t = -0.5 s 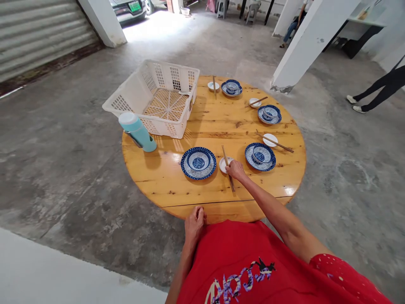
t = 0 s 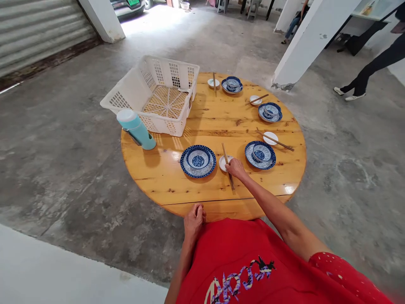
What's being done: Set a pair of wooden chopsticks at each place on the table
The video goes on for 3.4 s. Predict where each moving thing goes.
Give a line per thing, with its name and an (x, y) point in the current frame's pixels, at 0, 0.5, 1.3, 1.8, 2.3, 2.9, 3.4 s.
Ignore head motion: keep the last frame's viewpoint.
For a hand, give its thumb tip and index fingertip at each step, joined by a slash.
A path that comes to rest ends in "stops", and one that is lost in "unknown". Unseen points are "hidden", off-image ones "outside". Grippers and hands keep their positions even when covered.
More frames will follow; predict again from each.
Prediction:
right hand: (228, 166)/(230, 167) (228, 166)/(229, 167) (246, 166)/(246, 173) (228, 177)/(234, 182) (228, 172)/(235, 176) (226, 165)/(229, 165) (227, 163)/(230, 164)

